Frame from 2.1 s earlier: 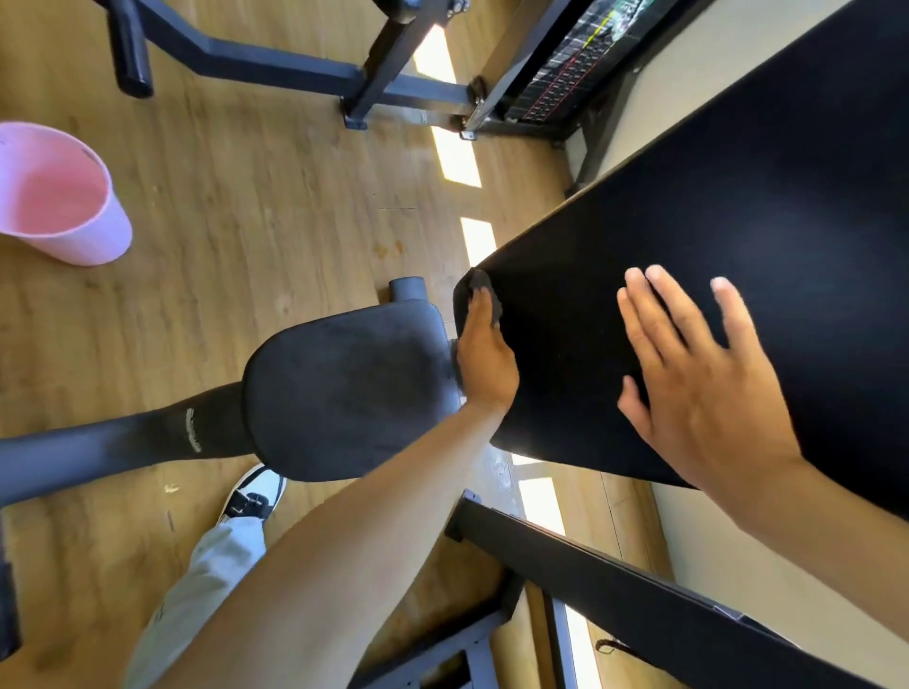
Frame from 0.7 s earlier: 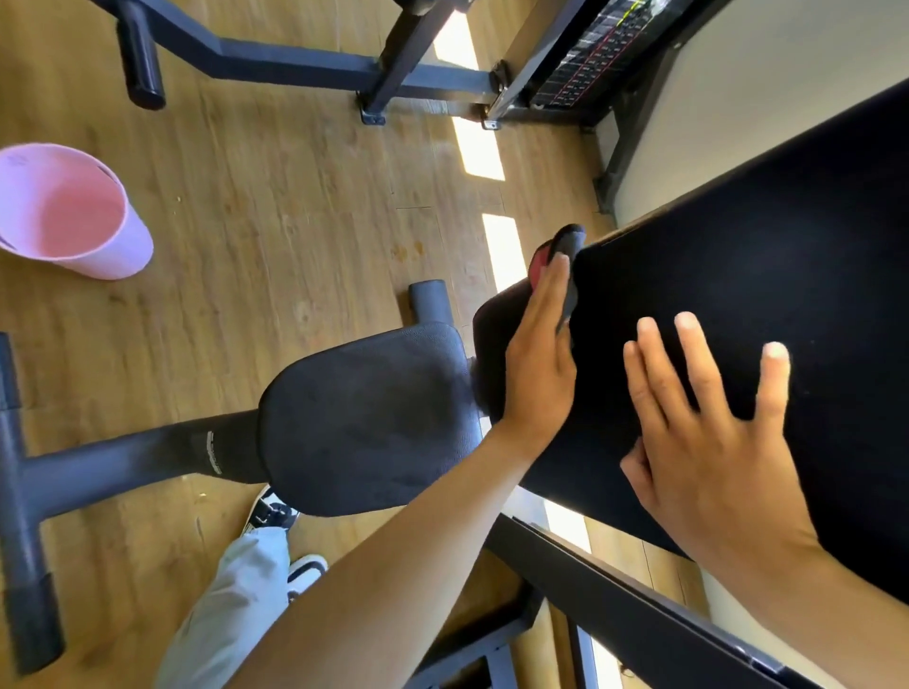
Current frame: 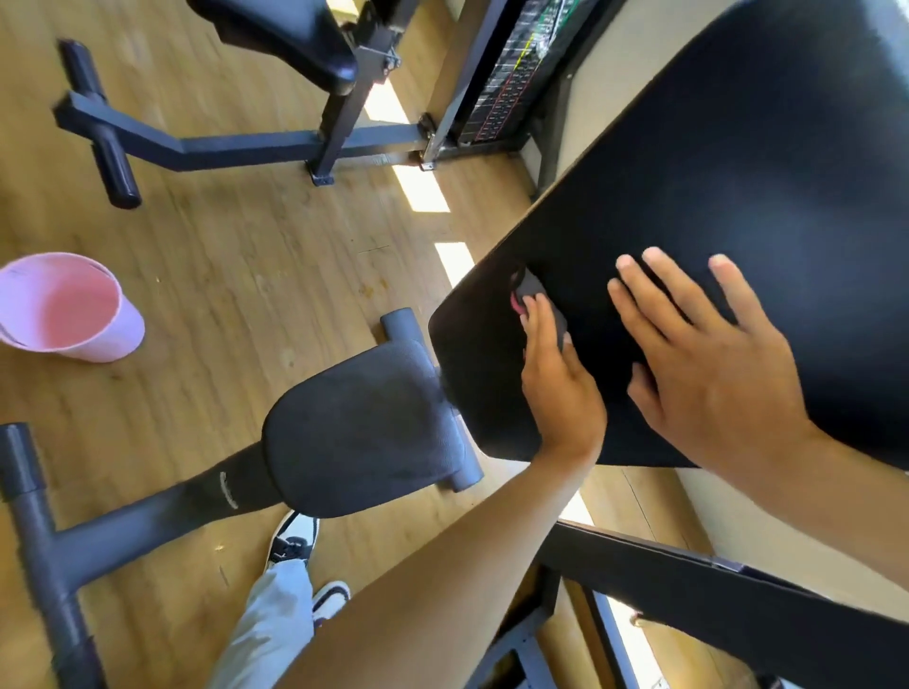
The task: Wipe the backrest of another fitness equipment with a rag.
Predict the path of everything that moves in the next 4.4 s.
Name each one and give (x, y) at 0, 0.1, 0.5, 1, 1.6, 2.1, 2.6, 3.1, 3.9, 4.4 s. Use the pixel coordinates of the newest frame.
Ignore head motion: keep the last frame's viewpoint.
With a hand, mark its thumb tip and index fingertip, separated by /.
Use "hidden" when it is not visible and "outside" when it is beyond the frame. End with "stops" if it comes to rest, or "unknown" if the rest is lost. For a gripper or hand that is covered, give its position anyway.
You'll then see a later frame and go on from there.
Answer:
dark gray and pink rag: (531, 297) (570, 282) (566, 323) (531, 339) (542, 348) (490, 357) (694, 175) (726, 59) outside (644, 82)
left hand: (559, 340)/(533, 300) (606, 338)/(574, 291) (563, 385)/(565, 336) (570, 382)/(551, 340) (566, 400)/(545, 359) (529, 372)/(507, 341) (729, 261)/(706, 187) (727, 138)/(733, 7) outside (614, 118)/(645, 82)
right hand: (629, 353)/(626, 265) (679, 332)/(685, 233) (680, 329)/(685, 228) (575, 385)/(578, 311) (570, 389)/(576, 310) (640, 380)/(655, 288) (697, 363)/(732, 269) (755, 292)/(827, 161) (724, 209)/(741, 77) (724, 209)/(738, 61)

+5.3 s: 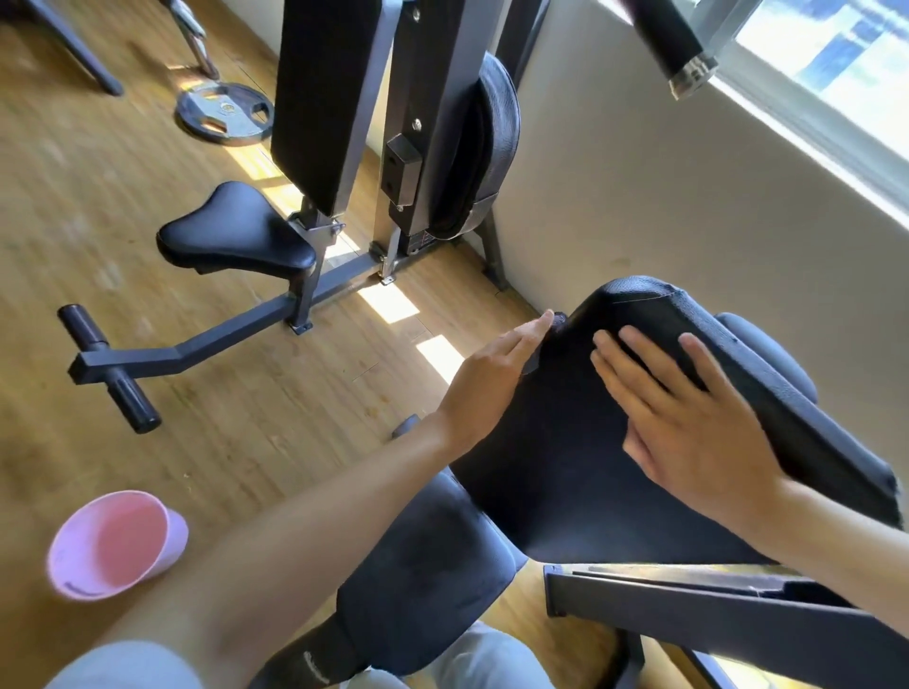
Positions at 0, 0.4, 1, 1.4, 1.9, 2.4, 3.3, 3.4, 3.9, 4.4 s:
dark gray and pink rag: (545, 338) (542, 319) (560, 315) (543, 329) (514, 360) (483, 396) (443, 441) (448, 429) (485, 383) (588, 274)
left hand: (528, 370)/(543, 316) (540, 351)/(556, 315) (537, 345)/(560, 309) (523, 372)/(544, 327) (494, 395)/(513, 362) (459, 423)/(483, 397) (425, 464)/(447, 441) (437, 452)/(455, 432) (484, 410)/(493, 386) (567, 311)/(584, 285)
right hand: (633, 414)/(606, 342) (583, 434)/(563, 371) (579, 432)/(560, 370) (563, 447)/(541, 382) (539, 468)/(520, 406) (510, 471)/(493, 417) (492, 472)/(483, 423) (493, 472)/(483, 423) (491, 474)/(486, 434) (513, 477)/(508, 422)

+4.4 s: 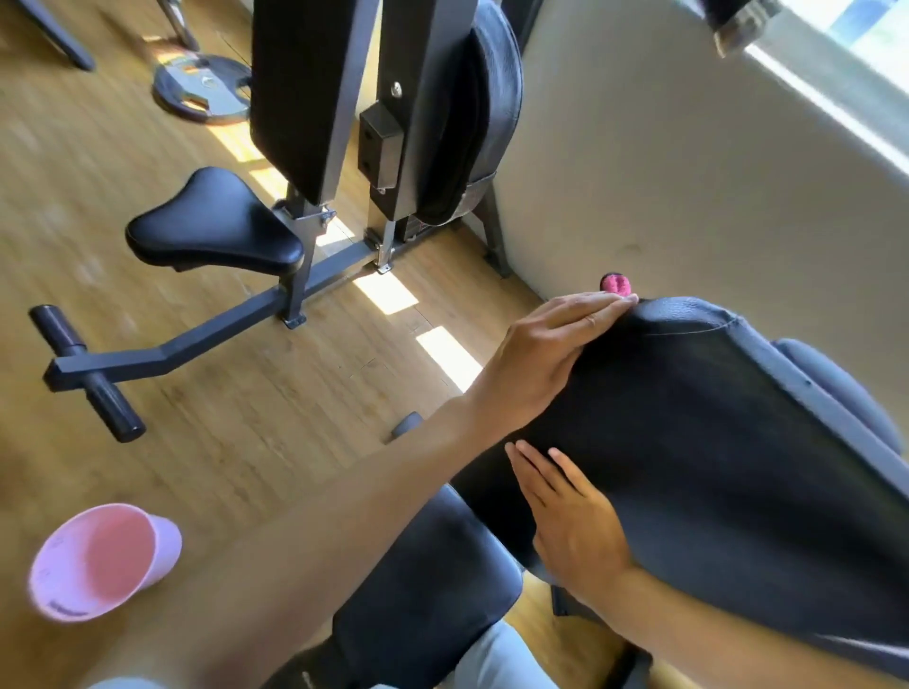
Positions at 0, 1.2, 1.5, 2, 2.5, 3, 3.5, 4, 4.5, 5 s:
dark gray and pink rag: (616, 287) outside (890, 447) (859, 444) outside outside outside (836, 630) (806, 635) hidden
left hand: (589, 332)/(611, 301) (881, 484)/outside (885, 478)/(906, 378) (837, 515)/(870, 371) (792, 488)/(866, 396) (787, 522)/(894, 463) (814, 596)/outside (774, 602)/outside (727, 601)/(864, 566) (662, 599)/(764, 569)
right hand: (522, 513)/(516, 451) (711, 591)/(744, 513) (808, 599)/(858, 518) (902, 432)/outside outside outside outside (799, 627)/outside (769, 635)/(889, 613) (691, 605)/(780, 591)

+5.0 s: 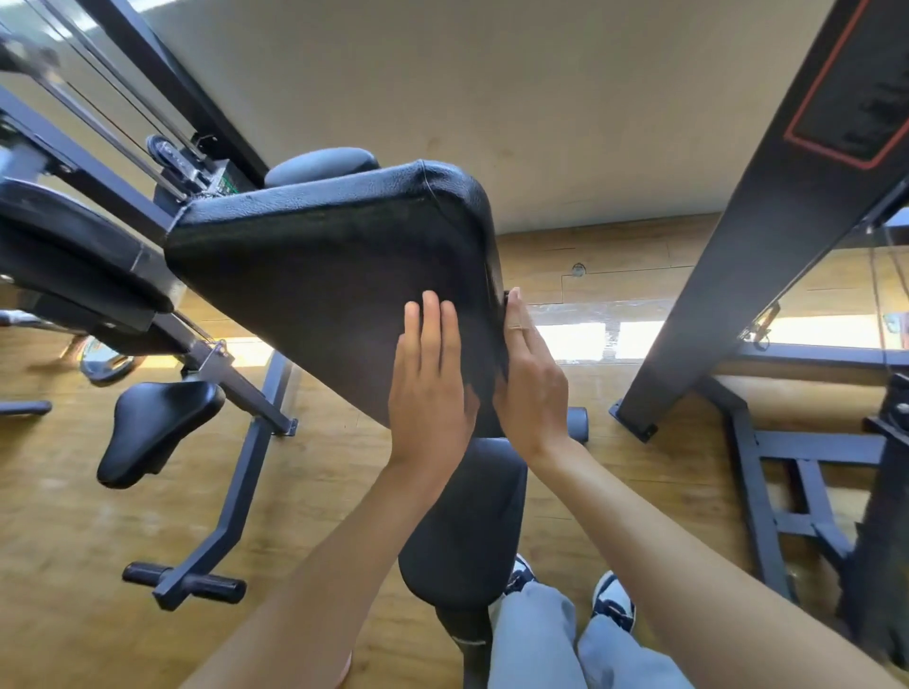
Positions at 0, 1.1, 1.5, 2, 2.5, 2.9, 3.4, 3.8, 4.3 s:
dark gray and pink rag: hidden (513, 421) (514, 430) (516, 440) (517, 432) (514, 423) (516, 374) (513, 307) (497, 284)
left hand: (454, 378)/(433, 302) (472, 440)/(460, 377) (481, 436)/(460, 378) (478, 441)/(459, 384) (480, 442)/(459, 382) (476, 451)/(465, 384) (462, 430)/(448, 356) (456, 397)/(433, 313) (464, 384)/(443, 304)
right hand: (500, 360)/(516, 294) (510, 433)/(524, 379) (509, 442)/(524, 392) (517, 455)/(525, 407) (510, 445)/(525, 407) (501, 428)/(522, 392) (506, 383)/(515, 343) (490, 315)/(510, 256) (487, 290)/(505, 216)

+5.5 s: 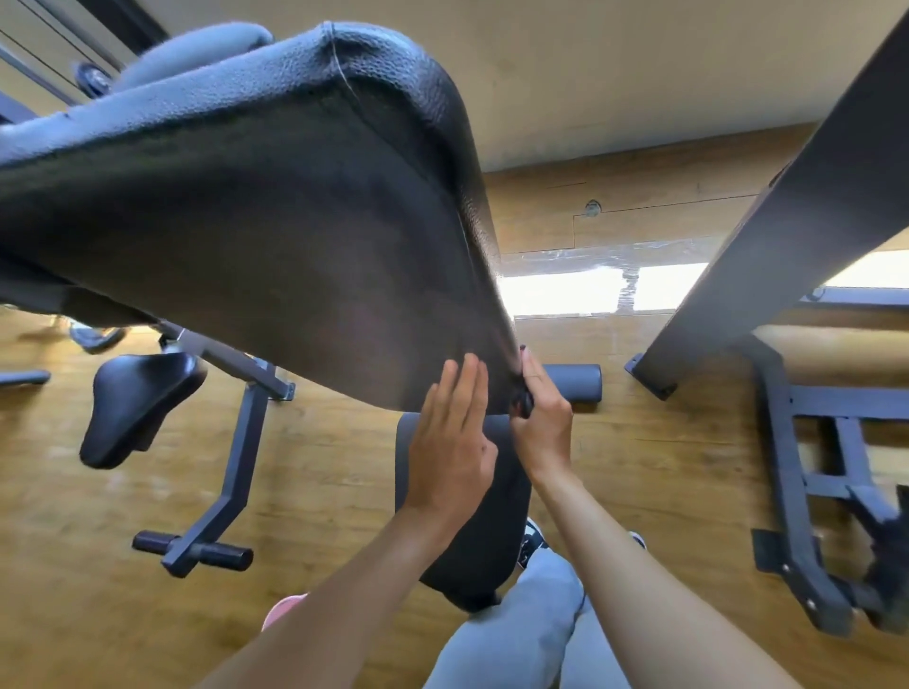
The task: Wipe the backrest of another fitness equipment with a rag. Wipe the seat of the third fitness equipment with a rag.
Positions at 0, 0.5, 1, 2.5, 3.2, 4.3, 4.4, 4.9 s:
dark gray and pink rag: (521, 398) (523, 406) (525, 408) (501, 247) (686, 213) hidden hidden hidden
left hand: (473, 435)/(472, 361) (480, 438)/(481, 369) (484, 453)/(486, 381) (442, 400)/(385, 294) (541, 422)/(510, 261) unknown
right hand: (519, 408)/(528, 352) (519, 423)/(528, 372) (513, 422)/(529, 382) (477, 268)/(493, 149) (647, 282)/(731, 44) unknown

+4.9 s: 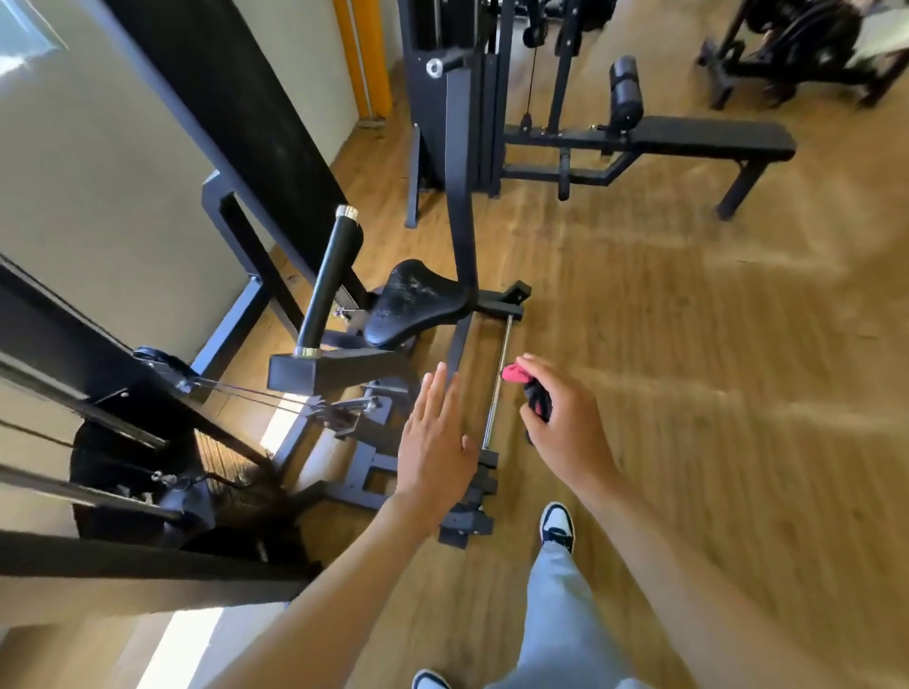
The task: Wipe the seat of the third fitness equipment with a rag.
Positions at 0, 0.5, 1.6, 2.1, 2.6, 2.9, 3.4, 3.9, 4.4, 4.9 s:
dark gray and pink rag: (530, 389) (555, 272) (444, 285) (443, 307) (443, 304) (434, 310) (436, 297) (438, 300) (427, 302) (413, 308)
left hand: (466, 431)/(453, 367) (507, 316)/(487, 278) (460, 292)/(418, 299) (468, 308)/(431, 313) (457, 311)/(429, 318) (456, 319)/(426, 326) (449, 280)/(423, 290) (441, 302)/(424, 298) (435, 297)/(421, 299) (420, 307)/(405, 307)
right hand: (527, 404)/(521, 356) (557, 281)/(542, 260) (455, 289)/(438, 285) (461, 302)/(439, 303) (455, 293)/(439, 302) (441, 308)/(420, 305) (443, 277)/(432, 282) (444, 282)/(434, 284) (441, 289)/(434, 282) (438, 289)/(434, 278)

